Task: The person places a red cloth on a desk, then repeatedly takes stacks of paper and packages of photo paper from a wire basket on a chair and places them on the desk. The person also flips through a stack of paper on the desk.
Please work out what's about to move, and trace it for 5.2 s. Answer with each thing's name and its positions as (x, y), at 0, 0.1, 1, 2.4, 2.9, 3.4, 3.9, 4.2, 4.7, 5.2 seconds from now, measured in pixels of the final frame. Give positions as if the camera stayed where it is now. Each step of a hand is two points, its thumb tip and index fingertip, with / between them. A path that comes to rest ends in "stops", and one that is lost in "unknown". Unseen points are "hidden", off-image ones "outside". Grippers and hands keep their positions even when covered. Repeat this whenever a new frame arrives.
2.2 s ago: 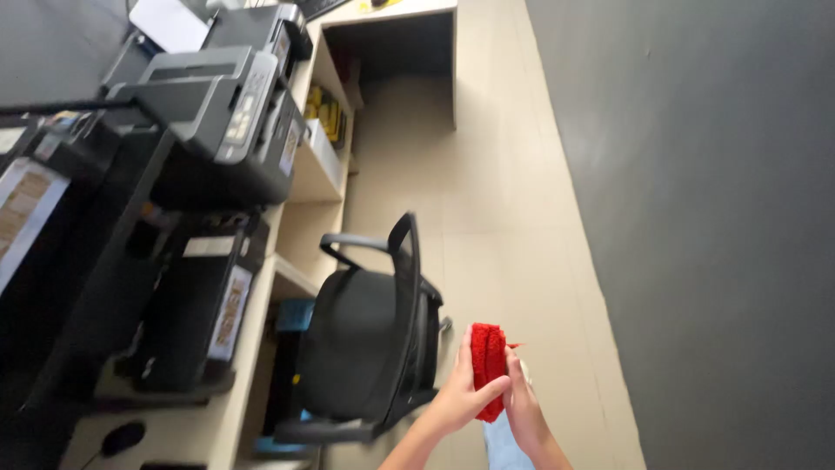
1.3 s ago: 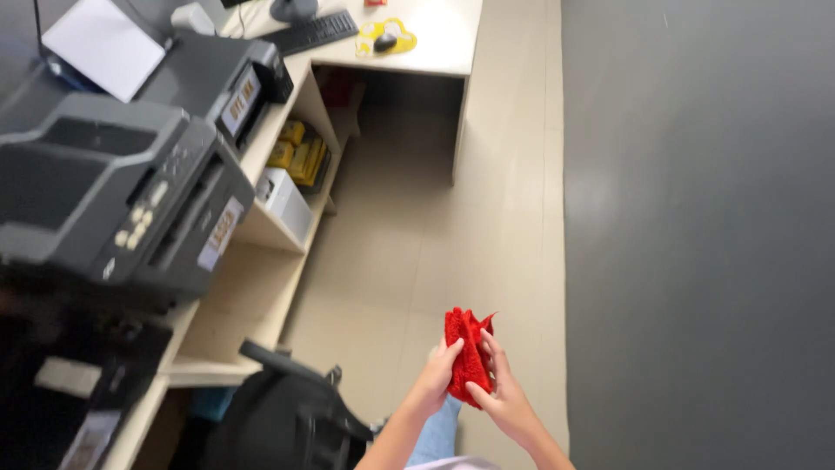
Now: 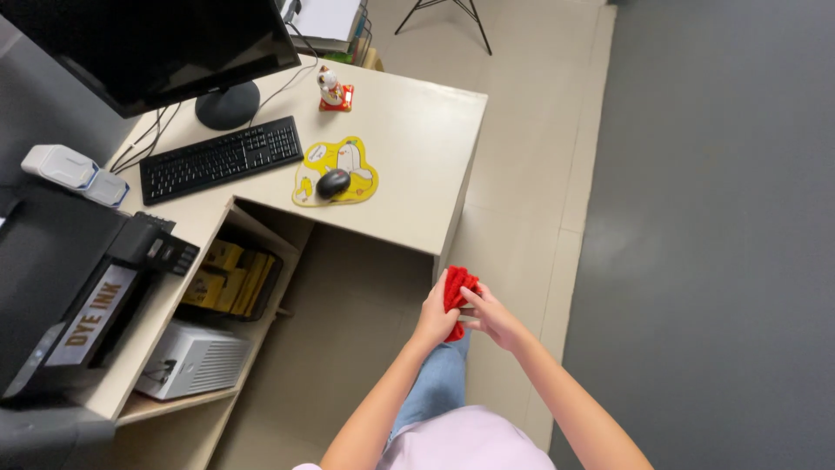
folded red cloth: (457, 298) (455, 283) (424, 261) (465, 239) stops
stack of white paper: (326, 18) (326, 18) (326, 18) (326, 18) (326, 18) (326, 18) outside outside outside outside
left hand: (452, 310)/(445, 270) (462, 299)/(450, 257) (445, 242)/(427, 229) (506, 41)/(501, 44) (456, 28)/(448, 35) (407, 50)/(396, 62) (398, 57)/(383, 71) (398, 61)/(386, 75) (397, 62)/(387, 75) (418, 38)/(413, 54)
right hand: (465, 289)/(464, 281) (456, 267)/(460, 264) (468, 246)/(466, 233) (512, 26)/(500, 34) outside/(463, 4) (422, 6)/(415, 10) (406, 24)/(398, 18) (401, 16)/(399, 20) (401, 1)/(395, 4) outside

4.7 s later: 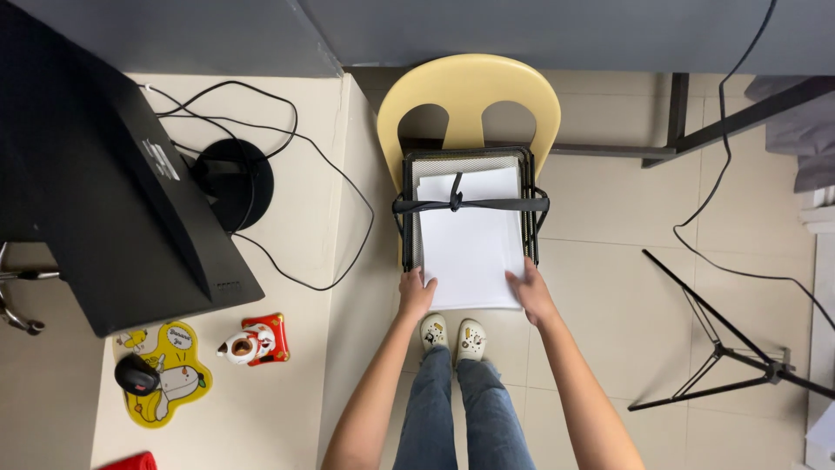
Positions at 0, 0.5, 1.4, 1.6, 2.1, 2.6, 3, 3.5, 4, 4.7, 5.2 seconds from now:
stack of white paper: (471, 240) (453, 333) (164, 452) (139, 441) (88, 453) outside stops
left hand: (436, 279)/(420, 267) (420, 330)/(414, 318) (234, 434)/(232, 429) (210, 424)/(198, 422) (209, 422)/(177, 420) (254, 435)/(229, 416) (344, 402)/(343, 385) (402, 360)/(392, 336) (395, 357)/(392, 341) (394, 362)/(393, 347) (384, 351)/(388, 346)
right hand: (506, 272)/(513, 256) (506, 359)/(502, 332) (291, 385)/(289, 361) (275, 373)/(276, 347) (264, 381)/(262, 350) (285, 404)/(286, 371) (364, 390)/(367, 368) (489, 356)/(484, 351) (497, 351)/(497, 336) (497, 359)/(498, 345) (498, 360)/(494, 352)

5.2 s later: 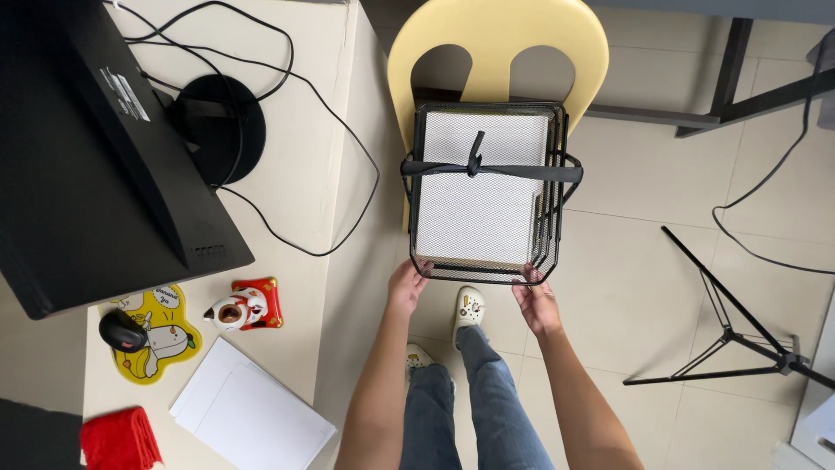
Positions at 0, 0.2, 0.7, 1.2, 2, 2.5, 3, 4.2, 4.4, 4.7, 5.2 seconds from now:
white folder: (480, 188) (480, 188) (469, 198) (467, 253) (245, 368) (197, 351) (189, 352) (235, 376) stops
left hand: (414, 259)/(418, 255) (417, 255)/(418, 254) (414, 262)/(411, 262) (428, 308)/(430, 300) (302, 370)/(294, 357) (271, 365)/(247, 357) (274, 367)/(243, 361) (433, 259)/(425, 226) (430, 254)/(428, 234) (435, 249)/(421, 224) (434, 249)/(414, 223)
right hand: (532, 272)/(528, 265) (534, 273)/(528, 265) (523, 275)/(517, 268) (515, 275)/(512, 268) (371, 323)/(368, 294) (328, 306)/(314, 278) (328, 312)/(314, 280) (513, 260)/(525, 224) (512, 254)/(528, 221) (510, 261)/(532, 226) (512, 248)/(520, 225)

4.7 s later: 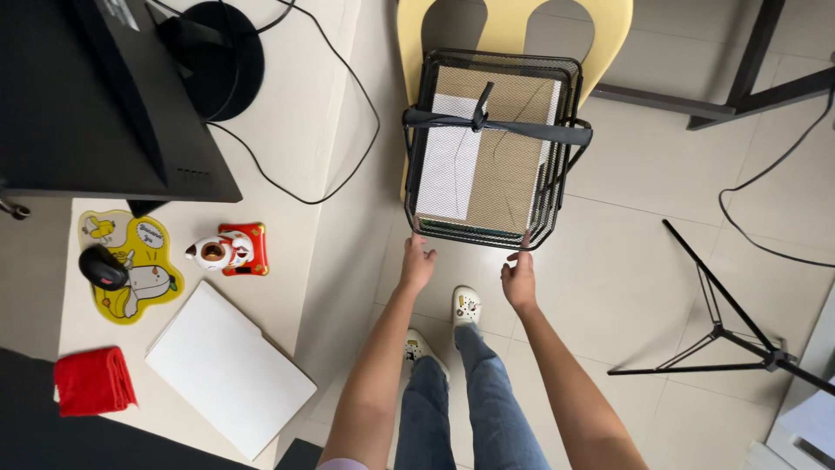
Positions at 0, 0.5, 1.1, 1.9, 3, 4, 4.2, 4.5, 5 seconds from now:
brown envelope with small white envelope: (484, 150) (484, 150) (489, 166) (469, 236) (222, 296) (156, 299) (146, 302) (164, 330) (164, 330)
left hand: (433, 252)/(419, 226) (432, 251)/(413, 225) (422, 243)/(415, 226) (412, 265)/(415, 260) (251, 358)/(249, 348) (216, 360)/(195, 354) (204, 360)/(181, 352) (236, 328)/(221, 314) (362, 263)/(367, 256)
right hand: (508, 267)/(530, 233) (509, 254)/(518, 231) (524, 250)/(523, 247) (516, 278)/(514, 271) (321, 285)/(322, 275) (269, 279)/(271, 258) (273, 282)/(274, 261) (296, 283)/(297, 260) (450, 251)/(448, 244)

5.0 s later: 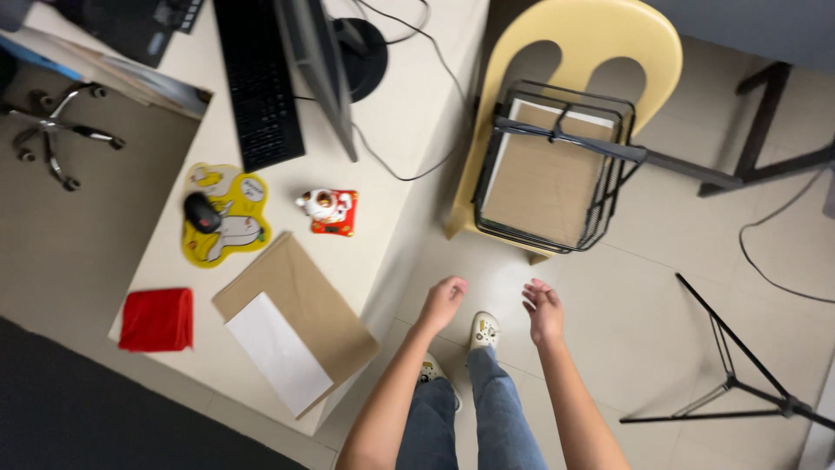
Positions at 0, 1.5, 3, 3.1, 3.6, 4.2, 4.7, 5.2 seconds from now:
left hand: (461, 290)/(465, 284) (477, 250)/(478, 232) (474, 248)/(469, 232) (475, 248)/(474, 237) (475, 249)/(473, 233) (472, 250)/(473, 233) (475, 247)/(474, 237) (470, 241)/(467, 239)
right hand: (538, 288)/(534, 281) (571, 267)/(573, 262) (570, 266)/(569, 262) (567, 265)/(566, 264) (567, 264)/(577, 252) (559, 263)/(578, 248) (555, 267)/(569, 248) (552, 272)/(560, 253)

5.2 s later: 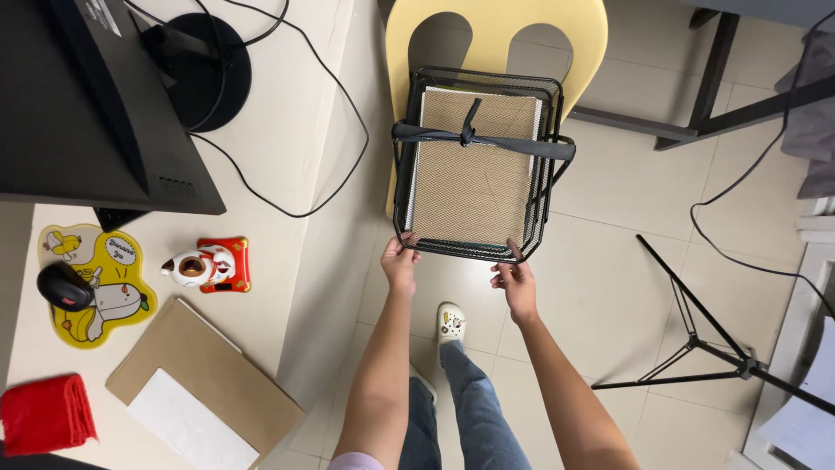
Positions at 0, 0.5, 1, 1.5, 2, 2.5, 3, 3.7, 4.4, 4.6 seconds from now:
brown envelope with folder underneath: (475, 168) (473, 211) (454, 261) (303, 301) (191, 305) (203, 285) (210, 326) stops
left hand: (415, 237)/(412, 235) (411, 271)/(413, 258) (405, 299)/(403, 292) (293, 358)/(287, 345) (228, 362)/(210, 351) (241, 338)/(222, 334) (258, 327)/(234, 314) (418, 245)/(413, 221) (422, 226)/(412, 196) (423, 226)/(410, 195)
right hand: (502, 263)/(509, 241) (514, 259)/(518, 250) (497, 299)/(497, 286) (380, 317)/(378, 300) (276, 291)/(279, 271) (289, 279)/(286, 255) (318, 274)/(321, 250) (494, 249)/(500, 236) (506, 239)/(522, 210) (504, 238)/(518, 211)

